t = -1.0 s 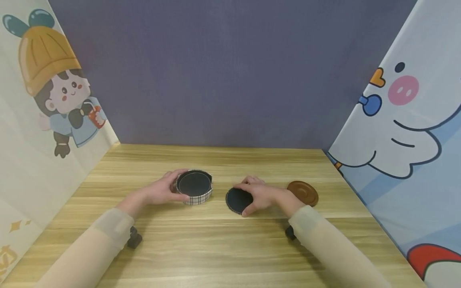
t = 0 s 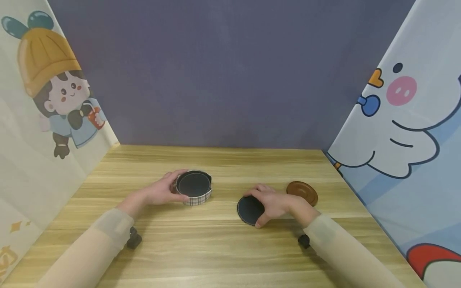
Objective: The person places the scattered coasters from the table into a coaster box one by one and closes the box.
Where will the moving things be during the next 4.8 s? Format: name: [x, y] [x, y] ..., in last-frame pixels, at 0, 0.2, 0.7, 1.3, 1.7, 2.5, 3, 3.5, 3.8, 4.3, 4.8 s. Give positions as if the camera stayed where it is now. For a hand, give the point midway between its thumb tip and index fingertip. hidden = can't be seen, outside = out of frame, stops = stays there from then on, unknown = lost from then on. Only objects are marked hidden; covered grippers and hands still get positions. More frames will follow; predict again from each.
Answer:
black round coaster: [251, 210] [252, 211] [254, 211] [254, 211] [249, 203] [232, 190] [221, 185] [212, 182] [204, 182] [195, 183] [191, 183]
right hand: [251, 212] [252, 212] [254, 213] [254, 213] [249, 204] [232, 191] [222, 186] [212, 182] [203, 183] [193, 185] [191, 185]

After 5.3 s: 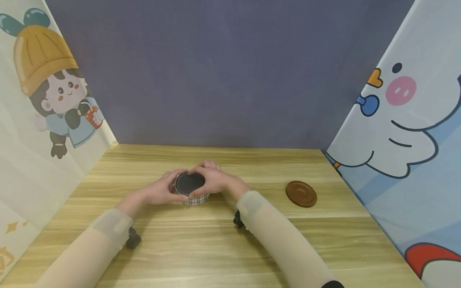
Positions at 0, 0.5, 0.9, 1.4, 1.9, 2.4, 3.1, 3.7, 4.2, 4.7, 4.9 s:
right hand: [189, 186] [191, 184] [191, 184] [198, 181] [216, 187] [239, 192] [274, 190] [291, 192] [298, 191] stops

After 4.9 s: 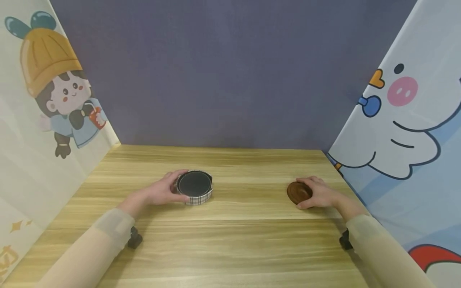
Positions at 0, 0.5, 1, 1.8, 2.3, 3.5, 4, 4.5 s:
brown round coaster: [300, 193] [297, 190] [285, 188] [263, 185] [248, 184] [223, 179] [209, 180] [195, 181]
right hand: [300, 193] [297, 190] [286, 188] [262, 183] [247, 183] [222, 179] [207, 181] [193, 183]

